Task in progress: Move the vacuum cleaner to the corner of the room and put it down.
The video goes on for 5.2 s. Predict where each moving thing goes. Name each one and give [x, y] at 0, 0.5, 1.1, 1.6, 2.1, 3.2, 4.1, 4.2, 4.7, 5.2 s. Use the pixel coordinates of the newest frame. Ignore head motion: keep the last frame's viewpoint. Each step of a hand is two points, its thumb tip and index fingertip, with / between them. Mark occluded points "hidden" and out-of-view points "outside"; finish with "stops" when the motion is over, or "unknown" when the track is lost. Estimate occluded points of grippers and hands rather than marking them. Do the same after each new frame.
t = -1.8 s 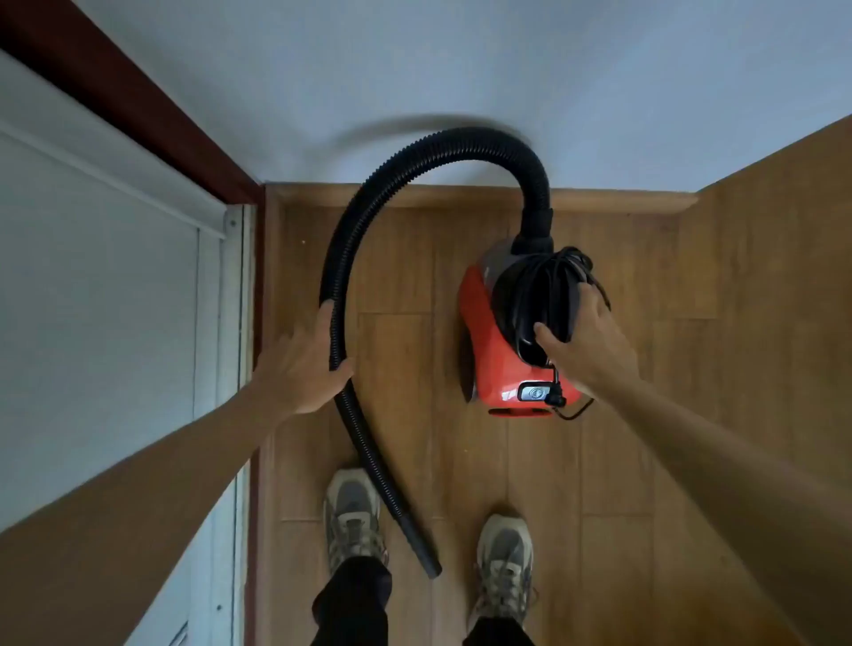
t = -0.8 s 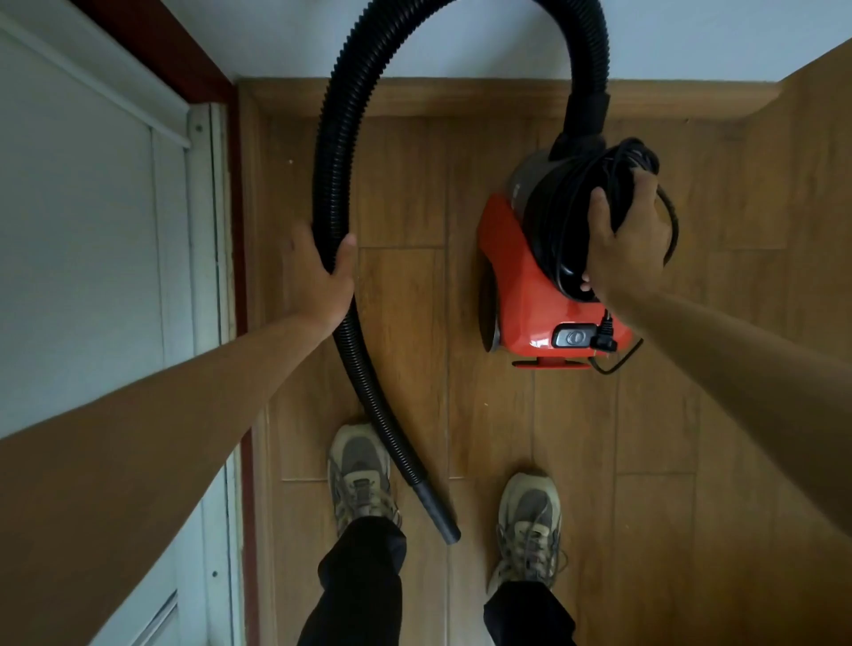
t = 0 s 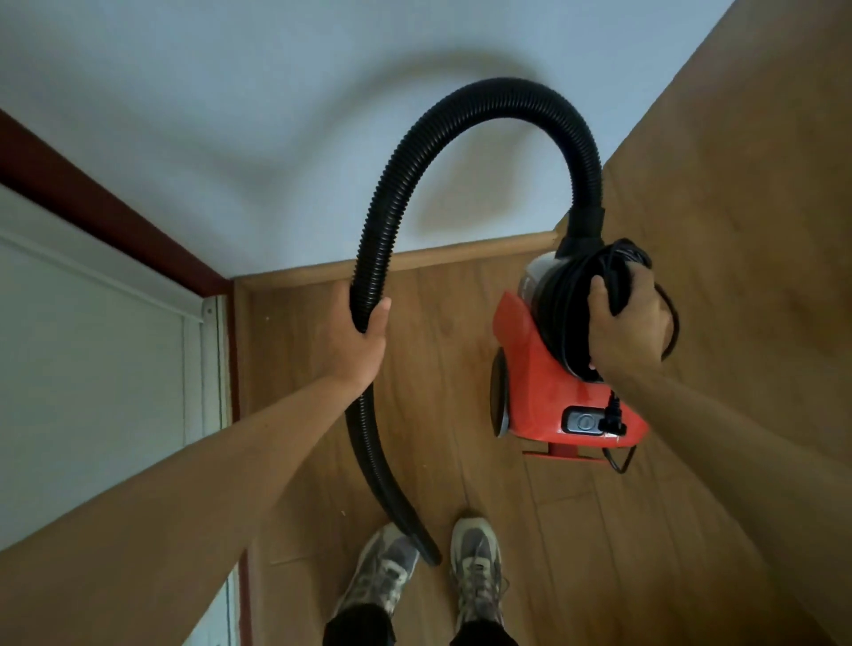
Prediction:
red canister vacuum cleaner: [570, 353] outside hidden hidden hidden hidden hidden hidden hidden hidden
black ribbed vacuum hose: [389, 206] outside hidden hidden hidden hidden hidden hidden hidden hidden
black power plug with cord: [612, 421] outside hidden hidden hidden hidden hidden hidden hidden hidden
left hand: [387, 296]/[377, 297] [724, 8]/[658, 24] unknown
right hand: [602, 275]/[621, 259] outside unknown

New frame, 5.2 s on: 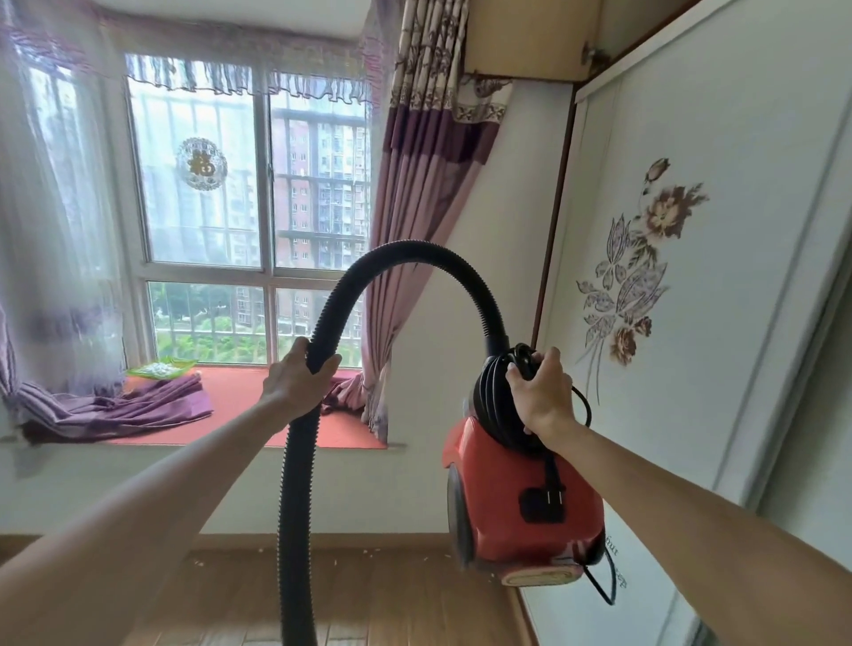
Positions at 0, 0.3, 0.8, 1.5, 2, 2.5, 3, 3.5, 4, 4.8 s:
red canister vacuum cleaner: [522, 473] [517, 438] [502, 386] [404, 362] [323, 350] [216, 373] [136, 392] [44, 407] [9, 402] [48, 355]
black ribbed vacuum hose: [330, 322] [355, 313] [366, 300] [287, 300] [189, 305] [44, 351] outside outside outside outside
black power plug with cord: [554, 491] [543, 450] [521, 392] [421, 365] [339, 352] [235, 372] [155, 390] [69, 404] [35, 399] [66, 358]
left hand: [336, 357]/[318, 357] [359, 343]/[344, 343] [373, 320]/[358, 321] [295, 315]/[281, 318] [204, 321]/[186, 327] [70, 369]/[55, 379] outside outside outside outside
right hand: [512, 362]/[532, 361] [507, 346]/[524, 345] [486, 323]/[498, 322] [387, 316]/[394, 316] [302, 308]/[308, 306] [182, 340]/[185, 335] [85, 358]/[91, 355] outside outside [25, 319]/[35, 318]

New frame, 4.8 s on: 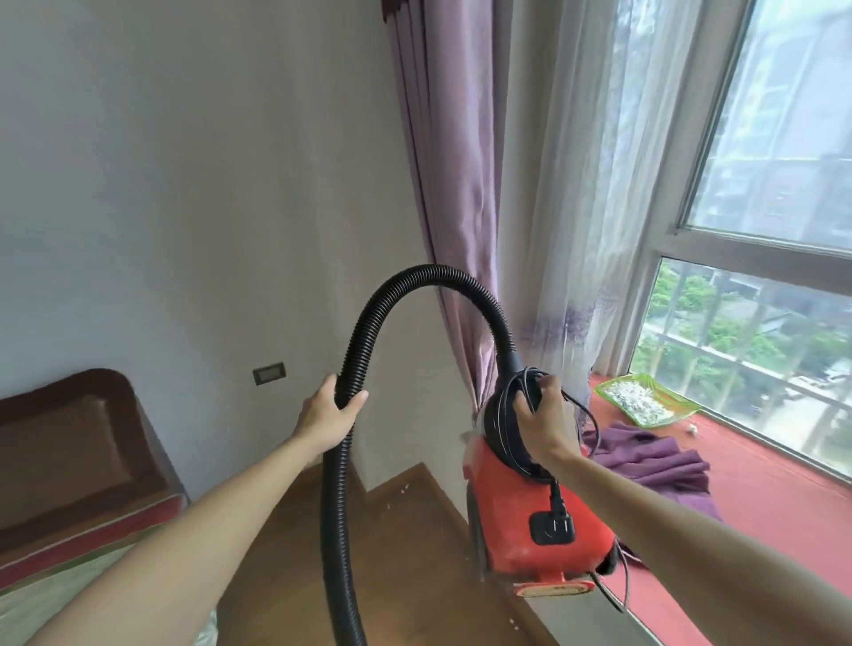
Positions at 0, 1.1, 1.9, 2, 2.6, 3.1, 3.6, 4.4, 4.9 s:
red canister vacuum cleaner: [532, 490] [660, 578] outside outside outside outside outside outside outside
black ribbed vacuum hose: [357, 357] [590, 379] [584, 583] [577, 600] outside outside outside outside outside
black power plug with cord: [560, 517] [648, 588] outside outside outside outside outside outside outside
left hand: [365, 389]/[350, 396] [586, 423]/[579, 417] [565, 621]/[554, 606] [553, 639]/[544, 623] outside outside outside outside outside
right hand: [518, 391]/[533, 387] [724, 518]/[747, 530] outside outside outside outside outside outside outside

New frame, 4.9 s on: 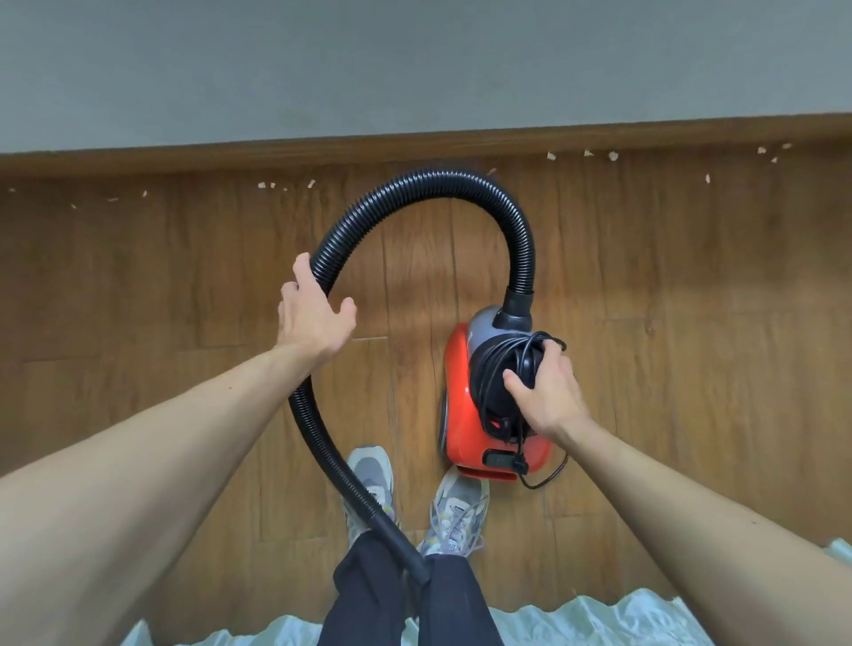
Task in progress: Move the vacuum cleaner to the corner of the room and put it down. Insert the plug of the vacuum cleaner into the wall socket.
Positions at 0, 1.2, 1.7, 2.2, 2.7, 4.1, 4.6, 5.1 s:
black ribbed vacuum hose: [335, 246] hidden hidden hidden [470, 274] stops

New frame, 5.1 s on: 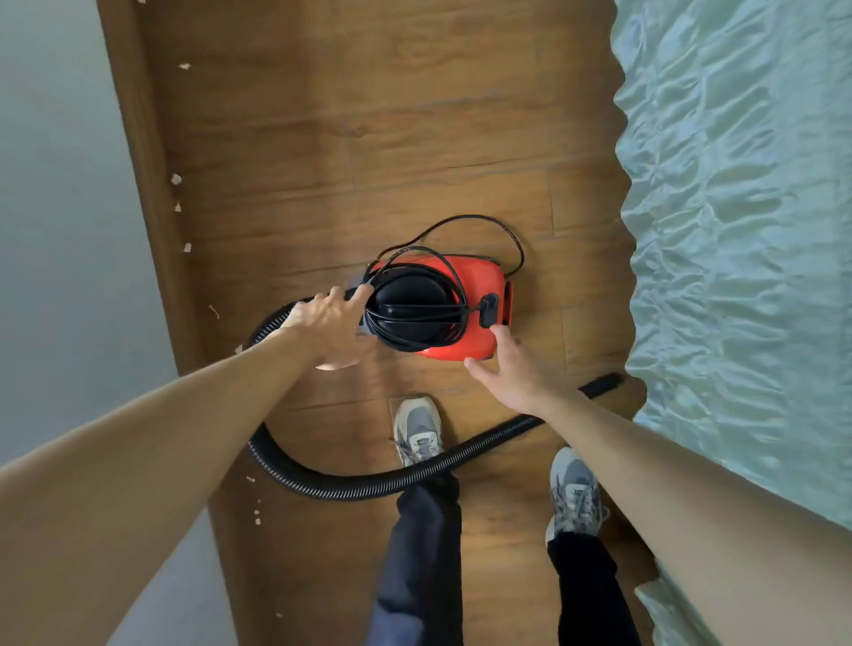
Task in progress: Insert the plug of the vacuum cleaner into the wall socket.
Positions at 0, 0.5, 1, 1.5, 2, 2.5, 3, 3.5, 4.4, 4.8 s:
black power plug with cord: [487, 309] [489, 296] [506, 229] [581, 106] hidden hidden hidden hidden hidden hidden
left hand: [373, 335]/[369, 288] [351, 306]/[363, 288] [371, 297]/[373, 291] [384, 238]/[386, 239] outside unknown
right hand: [467, 356]/[492, 329] [470, 296]/[474, 309] [490, 238]/[480, 249] [557, 125]/[542, 143] unknown

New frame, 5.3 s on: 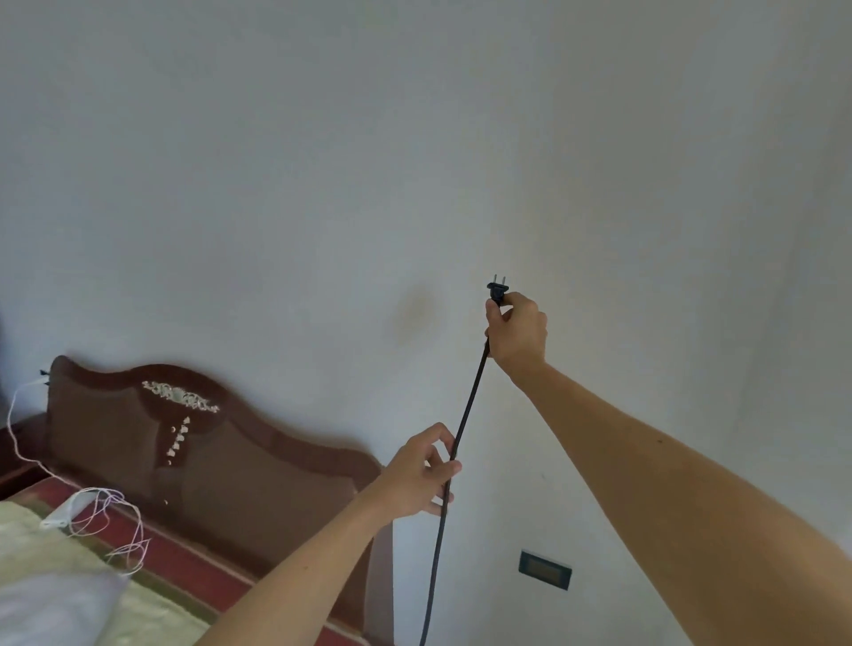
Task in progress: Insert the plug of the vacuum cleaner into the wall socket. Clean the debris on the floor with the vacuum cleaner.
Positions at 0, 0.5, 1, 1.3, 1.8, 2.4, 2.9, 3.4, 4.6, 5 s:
black power plug with cord: [497, 292] [577, 365] [586, 446] [579, 503] [562, 571] [554, 585] [553, 584] [554, 585] hidden [539, 539]
left hand: [458, 461]/[450, 459] [529, 508]/[528, 501] [516, 555]/[521, 546] [518, 616]/[525, 604] outside outside outside outside [486, 594]/[476, 558] [425, 514]/[412, 475]
right hand: [493, 302]/[490, 307] [567, 375]/[567, 379] [583, 458]/[583, 461] [576, 513]/[576, 515] [557, 578]/[558, 582] [551, 592]/[551, 600] [551, 588]/[551, 596] [551, 589]/[551, 603] [525, 559]/[534, 544] [479, 501]/[484, 469]

